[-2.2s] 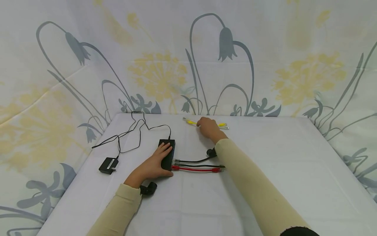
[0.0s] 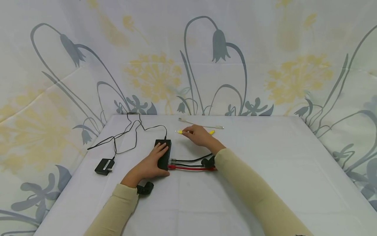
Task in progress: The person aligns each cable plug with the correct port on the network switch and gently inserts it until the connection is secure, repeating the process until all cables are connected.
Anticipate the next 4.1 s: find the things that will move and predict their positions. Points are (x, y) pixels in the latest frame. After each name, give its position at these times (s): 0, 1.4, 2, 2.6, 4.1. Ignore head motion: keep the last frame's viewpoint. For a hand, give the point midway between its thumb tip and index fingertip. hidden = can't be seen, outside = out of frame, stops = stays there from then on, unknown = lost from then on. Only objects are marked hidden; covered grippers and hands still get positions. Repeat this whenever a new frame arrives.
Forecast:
yellow ethernet cable: (196, 134) (198, 145) (197, 148) (196, 150) (195, 153)
right hand: (184, 133) (182, 143) (180, 147) (180, 149) (178, 154)

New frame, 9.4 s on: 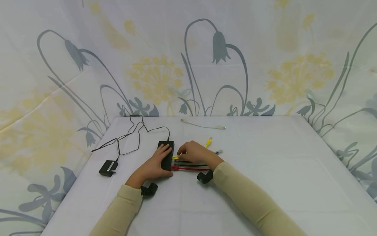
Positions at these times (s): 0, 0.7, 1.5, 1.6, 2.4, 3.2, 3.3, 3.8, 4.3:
right hand: (180, 156) (183, 144) (189, 128) (190, 127) (192, 128) (191, 132) stops

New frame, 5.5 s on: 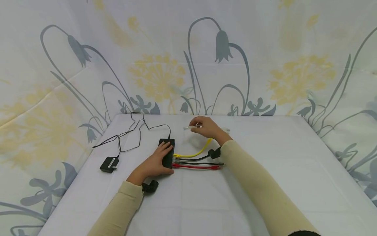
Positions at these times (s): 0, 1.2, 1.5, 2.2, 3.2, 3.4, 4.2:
white ethernet cable: (207, 128) (203, 139) (203, 143) (201, 149) stops
right hand: (192, 128) (187, 143) (186, 146) (184, 150) stops

